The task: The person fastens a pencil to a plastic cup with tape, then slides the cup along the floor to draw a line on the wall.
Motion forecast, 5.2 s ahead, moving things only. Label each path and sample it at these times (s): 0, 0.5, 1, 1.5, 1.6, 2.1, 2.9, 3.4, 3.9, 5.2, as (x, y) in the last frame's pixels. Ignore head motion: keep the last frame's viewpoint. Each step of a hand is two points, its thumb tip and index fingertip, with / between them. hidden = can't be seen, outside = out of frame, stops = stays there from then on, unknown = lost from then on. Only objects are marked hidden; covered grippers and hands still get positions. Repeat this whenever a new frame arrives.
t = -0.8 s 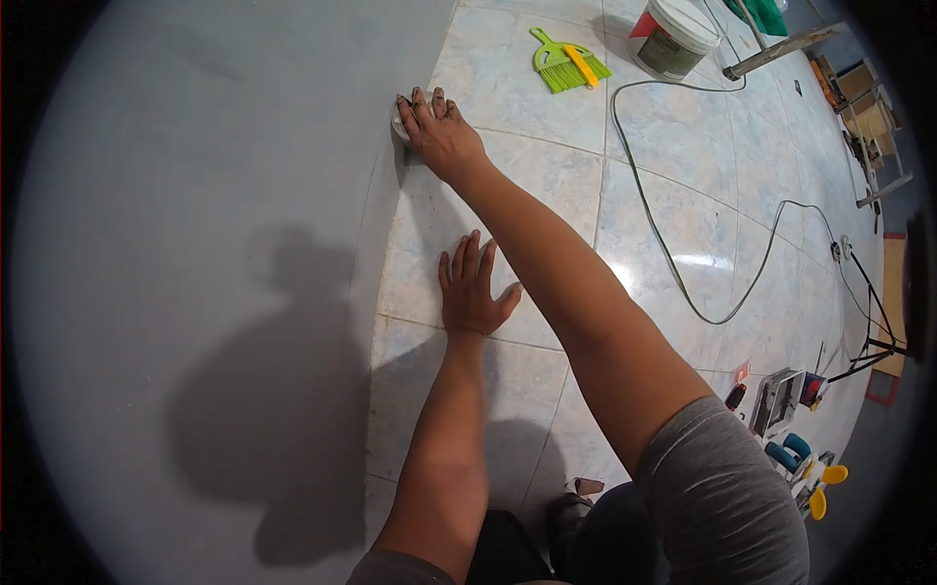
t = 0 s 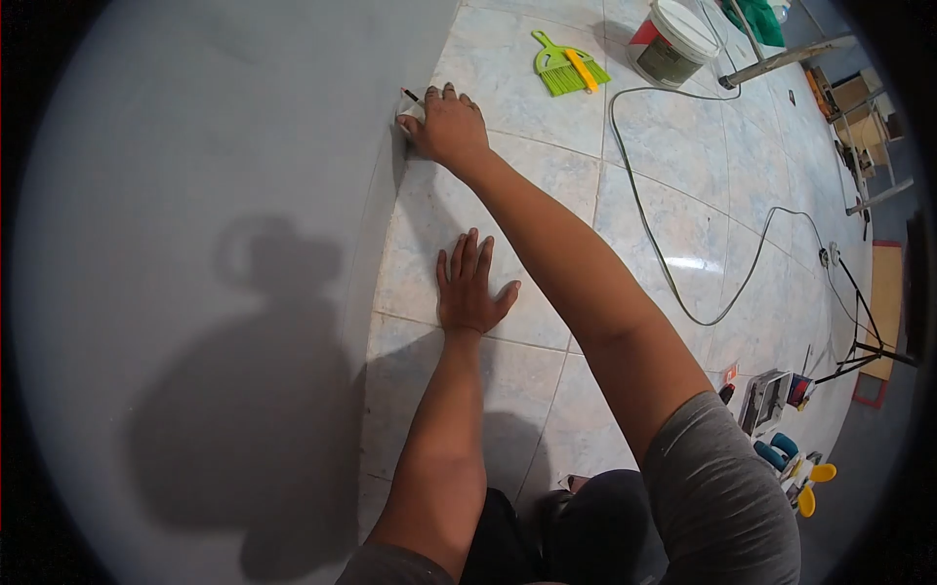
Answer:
plastic cup with pencil taped on top: (417, 118) (427, 125) (424, 125) (420, 127) (420, 128) (421, 124) (428, 104) (436, 79) (441, 62) (450, 36)
right hand: (401, 123)/(434, 83) (417, 126)/(427, 86) (421, 139)/(422, 87) (420, 143)/(418, 92) (419, 143)/(417, 91) (421, 135)/(417, 85) (427, 112)/(423, 66) (436, 90)/(433, 45) (440, 75)/(439, 32) (449, 50)/(450, 12)

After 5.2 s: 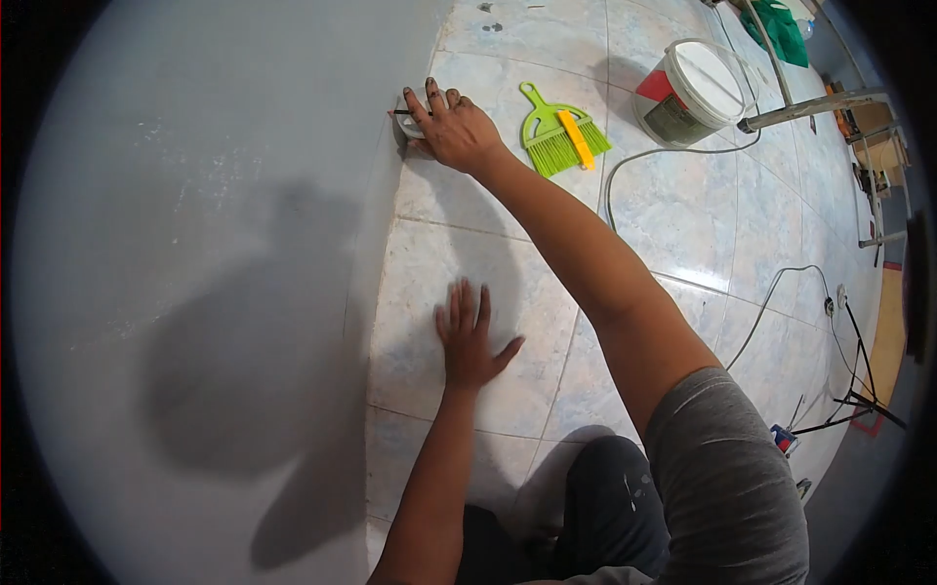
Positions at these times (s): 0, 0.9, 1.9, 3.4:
plastic cup with pencil taped on top: (414, 124) (422, 94) hidden (451, 15)
left hand: (522, 339)/(483, 290) (534, 302)/(490, 253) stops
right hand: (415, 143)/(412, 92) (422, 109)/(419, 63) unknown

